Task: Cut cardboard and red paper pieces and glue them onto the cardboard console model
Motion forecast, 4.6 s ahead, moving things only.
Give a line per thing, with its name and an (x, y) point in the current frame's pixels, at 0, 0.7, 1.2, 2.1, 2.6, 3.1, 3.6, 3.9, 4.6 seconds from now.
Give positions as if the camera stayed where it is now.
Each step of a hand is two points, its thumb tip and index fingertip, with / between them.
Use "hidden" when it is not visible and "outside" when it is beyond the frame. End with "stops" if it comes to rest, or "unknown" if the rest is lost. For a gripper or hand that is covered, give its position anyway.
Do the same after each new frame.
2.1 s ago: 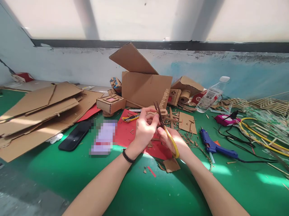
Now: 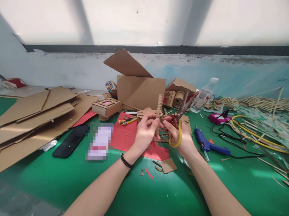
yellow-handled scissors: (177, 120) (175, 120) (162, 127) stops
serrated cardboard strip: (159, 108) (164, 112) (155, 109) (156, 114) stops
left hand: (161, 119)/(157, 118) (158, 116)/(155, 115) (150, 111)/(148, 110) (153, 114)/(150, 114) (152, 113)/(148, 113) (150, 111)/(145, 112) (152, 112)/(148, 113) stops
right hand: (163, 121)/(164, 121) (164, 121)/(164, 126) (158, 130)/(160, 143) (158, 129)/(162, 145) (155, 128)/(163, 140) (157, 130)/(161, 145) stops

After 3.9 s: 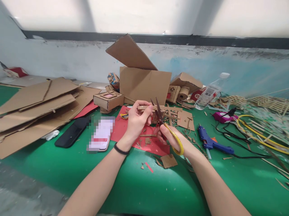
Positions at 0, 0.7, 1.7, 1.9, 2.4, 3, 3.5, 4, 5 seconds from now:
yellow-handled scissors: (163, 122) (164, 122) (163, 122) (163, 122) (163, 122) (167, 121) (186, 113) stops
serrated cardboard strip: (160, 108) (161, 108) (160, 108) (160, 108) (160, 108) (152, 97) (159, 113) (159, 111) (153, 106)
left hand: (155, 106)/(150, 107) (155, 106)/(151, 107) (155, 106)/(150, 107) (155, 106)/(150, 107) (155, 106)/(150, 107) (143, 99)/(139, 104) (156, 106)/(150, 112) (156, 104)/(152, 109) (154, 107)/(153, 107)
right hand: (159, 125)/(162, 139) (159, 125)/(162, 140) (160, 125)/(164, 141) (159, 125)/(162, 140) (159, 124)/(162, 140) (157, 125)/(164, 134) (176, 113)/(177, 114) (172, 114)/(174, 119) (174, 114)/(176, 117)

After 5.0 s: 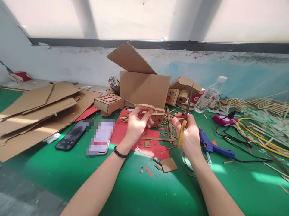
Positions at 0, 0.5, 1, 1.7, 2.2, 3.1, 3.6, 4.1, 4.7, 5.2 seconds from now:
yellow-handled scissors: (186, 118) (167, 125) (163, 127) (160, 129) (161, 127) (164, 125) stops
serrated cardboard strip: (153, 110) (158, 108) (153, 108) (146, 100) (156, 108) (161, 110) stops
left hand: (153, 110)/(153, 111) (158, 114)/(157, 108) (152, 109)/(153, 106) (141, 105)/(139, 102) (153, 111)/(152, 109) stops
right hand: (173, 118)/(176, 120) (158, 126)/(161, 131) (155, 129)/(162, 132) (157, 132)/(159, 146) (159, 131)/(162, 147) (160, 127)/(159, 141) (158, 128)/(163, 140) (158, 128)/(163, 140) (157, 129)/(165, 139) (156, 130)/(163, 139)

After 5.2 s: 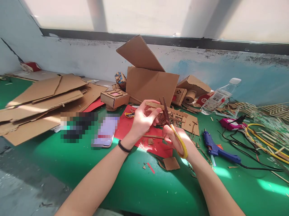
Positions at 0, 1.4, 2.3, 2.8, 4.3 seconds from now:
yellow-handled scissors: (169, 124) (169, 123) (161, 130) (161, 136) (161, 136)
serrated cardboard strip: (168, 109) (166, 108) (147, 92) (157, 112) (165, 110)
left hand: (163, 109)/(159, 105) (163, 108)/(158, 106) (140, 95)/(136, 96) (155, 102)/(150, 105) (169, 114)/(165, 114)
right hand: (161, 127)/(168, 137) (162, 127)/(168, 137) (163, 140)/(164, 137) (170, 131)/(169, 135) (170, 123)/(169, 121)

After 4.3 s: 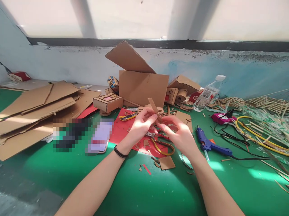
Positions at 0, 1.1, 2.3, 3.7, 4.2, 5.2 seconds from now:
yellow-handled scissors: (155, 137) (155, 136) (160, 124) stops
serrated cardboard strip: (156, 111) (158, 99) (150, 100) (157, 108) (157, 109) (156, 110)
left hand: (159, 115)/(156, 115) (155, 113)/(152, 109) (137, 102)/(135, 101) (147, 107)/(145, 107) stops
right hand: (161, 123)/(161, 122) (161, 136)/(163, 136) (158, 132)/(158, 134) (159, 130)/(158, 139) (159, 130)/(159, 139) (157, 128)/(159, 137)

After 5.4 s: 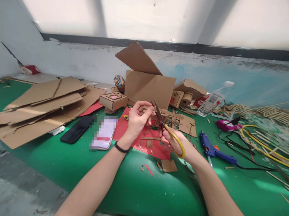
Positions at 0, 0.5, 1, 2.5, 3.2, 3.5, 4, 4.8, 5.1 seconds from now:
serrated cardboard strip: (163, 112) (164, 111) (164, 111) (161, 100) (161, 99) (161, 102) stops
left hand: (155, 108)/(150, 107) (155, 108)/(150, 107) (155, 108)/(151, 107) (160, 110)/(157, 114) stops
right hand: (162, 129)/(163, 138) (161, 129)/(164, 137) (161, 129)/(163, 136) (157, 131)/(162, 131) (158, 131)/(162, 130) (159, 131)/(163, 131) (158, 131)/(162, 130) (158, 131)/(163, 132) (158, 131)/(165, 134)

